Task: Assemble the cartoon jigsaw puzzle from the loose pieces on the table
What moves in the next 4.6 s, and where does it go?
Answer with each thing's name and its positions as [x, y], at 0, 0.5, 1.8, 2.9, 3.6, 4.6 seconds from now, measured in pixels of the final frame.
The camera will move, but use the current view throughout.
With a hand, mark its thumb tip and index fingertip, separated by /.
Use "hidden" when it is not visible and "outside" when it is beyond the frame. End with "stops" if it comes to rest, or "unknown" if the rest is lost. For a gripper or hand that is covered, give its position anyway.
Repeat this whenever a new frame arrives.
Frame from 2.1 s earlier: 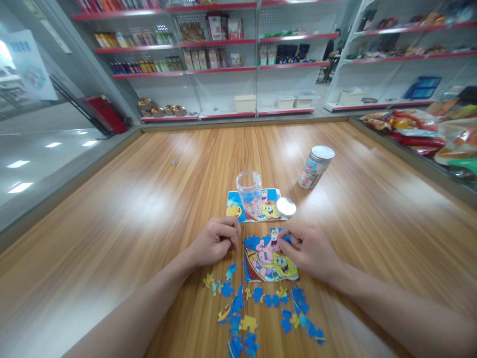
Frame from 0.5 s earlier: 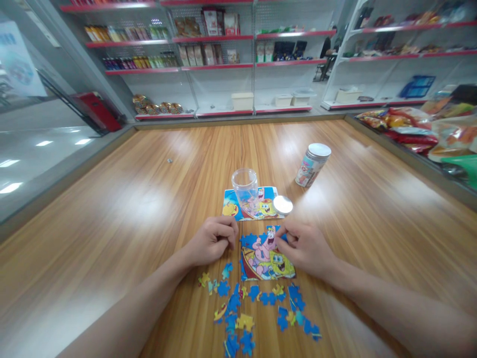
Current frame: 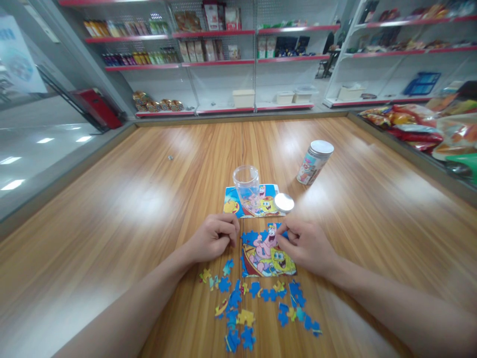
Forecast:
blue jigsaw piece with a pale stripe: [313, 325] [313, 325] [312, 293] [303, 257] [272, 220] [260, 232]
left hand: [224, 238]/[233, 250] [227, 237]/[239, 249] [242, 246]/[259, 246] [237, 234]/[250, 242] [241, 249]/[264, 255] [242, 250]/[264, 257]
right hand: [279, 236]/[281, 240] [279, 236]/[279, 239] [320, 284]/[324, 294] [316, 257]/[305, 256] [272, 221]/[267, 217] [263, 227]/[259, 228]

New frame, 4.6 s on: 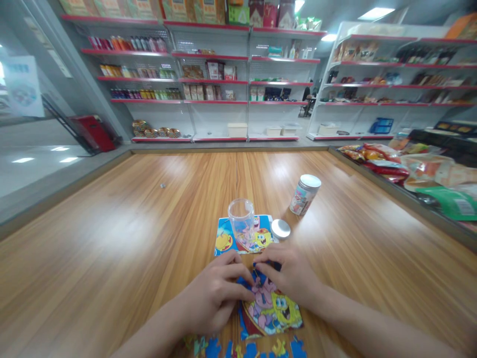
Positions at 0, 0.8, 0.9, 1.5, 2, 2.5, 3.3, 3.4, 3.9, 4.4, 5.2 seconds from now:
dark blue jigsaw piece: [297, 348] [297, 348] [297, 348] [297, 348] [297, 348] [297, 348] [297, 348] [297, 348] [298, 349] [300, 357] hidden
left hand: [235, 296]/[261, 305] [234, 297]/[261, 304] [234, 296]/[261, 304] [216, 276]/[209, 293] [218, 287]/[203, 297] [212, 273]/[199, 286] [216, 284]/[211, 290] stops
right hand: [259, 264]/[254, 266] [272, 270]/[257, 268] [274, 269]/[261, 267] [301, 251]/[319, 256] [299, 255]/[319, 260] [307, 263]/[331, 267] [289, 290]/[307, 296] [291, 300]/[308, 303] [314, 353]/[292, 355] outside outside

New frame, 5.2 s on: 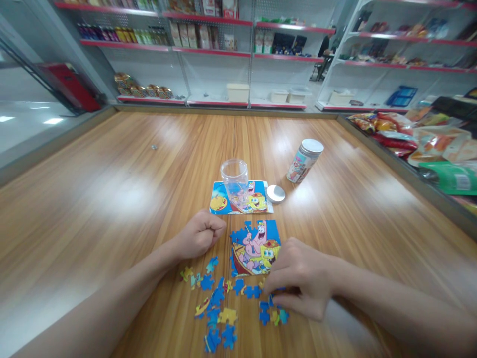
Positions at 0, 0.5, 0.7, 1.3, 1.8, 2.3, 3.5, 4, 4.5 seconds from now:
right hand: [281, 301]/[270, 300] [268, 285]/[257, 288] [269, 283]/[259, 286] [270, 286]/[260, 289] [271, 283]/[262, 285] [272, 283]/[264, 285] [293, 217]/[294, 222] [340, 291]/[350, 292] [329, 308]/[346, 292]

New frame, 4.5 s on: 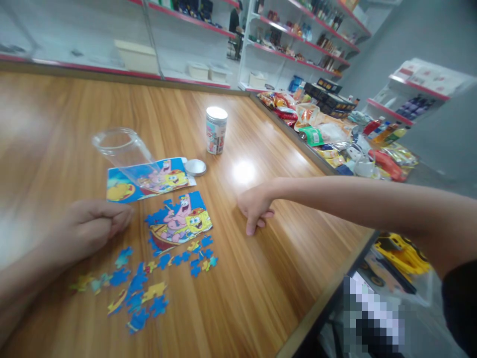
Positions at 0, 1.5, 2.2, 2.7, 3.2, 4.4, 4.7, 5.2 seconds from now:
plain blue jigsaw piece: [120, 276] [120, 276] [120, 276] [120, 276] [120, 276] [122, 286] [130, 277] [177, 200]
right hand: [251, 240]/[261, 224] [201, 162]/[214, 170] [208, 185]/[200, 171] [212, 189]/[202, 190] [210, 195]/[201, 199] [135, 290]/[150, 283] [130, 290]/[136, 290] [181, 195]/[179, 194]

